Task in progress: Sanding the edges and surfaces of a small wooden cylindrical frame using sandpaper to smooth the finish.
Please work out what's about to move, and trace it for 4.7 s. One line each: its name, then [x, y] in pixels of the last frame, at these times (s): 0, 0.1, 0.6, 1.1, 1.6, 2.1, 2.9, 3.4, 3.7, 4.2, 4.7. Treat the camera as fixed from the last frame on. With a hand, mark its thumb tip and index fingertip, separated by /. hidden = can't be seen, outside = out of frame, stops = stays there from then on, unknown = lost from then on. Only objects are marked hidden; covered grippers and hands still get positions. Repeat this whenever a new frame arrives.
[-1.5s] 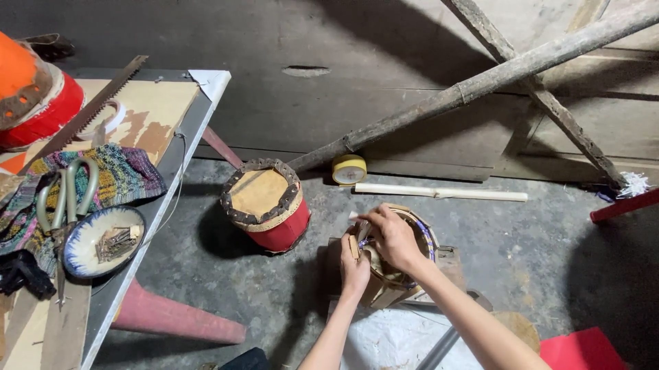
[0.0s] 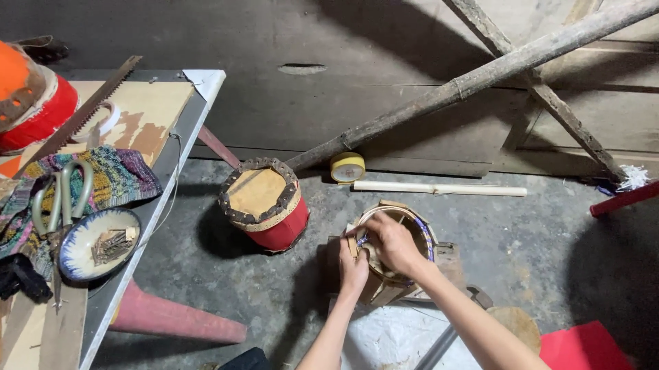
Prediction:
small piece of sandpaper: [352, 228] [355, 215] [351, 218] [348, 225] [351, 225] [347, 232] [347, 240] [351, 209] [344, 241] [369, 207] [378, 193]
right hand: [372, 235]/[360, 232] [374, 224]/[360, 217] [368, 229]/[354, 223] [366, 236]/[352, 232] [369, 229]/[354, 221] [365, 240]/[351, 236] [369, 248]/[352, 241] [373, 218]/[355, 205] [367, 251]/[350, 243] [387, 220]/[373, 210] [399, 213]/[379, 192]

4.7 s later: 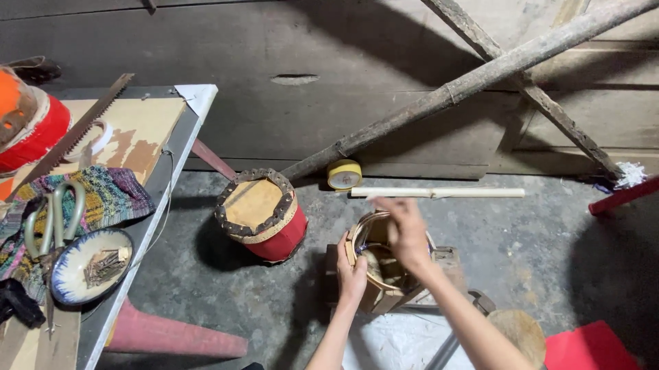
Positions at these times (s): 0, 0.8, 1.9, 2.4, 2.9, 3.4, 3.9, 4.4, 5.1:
small wooden cylindrical drum frame: [389, 259] [384, 257] [397, 264] [408, 253] [412, 257] [411, 259] stops
small piece of sandpaper: [375, 200] [462, 296] [453, 253] [454, 252] [460, 264] [485, 246] [450, 242] [450, 242] [448, 236]
left hand: [361, 258]/[347, 233] [365, 257]/[341, 238] [375, 264]/[354, 244] [383, 257]/[373, 237] [390, 253]/[382, 228] [397, 244]/[363, 229] [380, 238]/[363, 233] [379, 237]/[362, 234] [370, 235]/[360, 232]
right hand: [397, 220]/[376, 200] [462, 303]/[460, 302] [443, 253]/[446, 241] [437, 263]/[451, 248] [440, 268]/[463, 266] [471, 244]/[484, 244] [432, 240]/[436, 231] [435, 238]/[435, 236] [441, 231]/[436, 222]

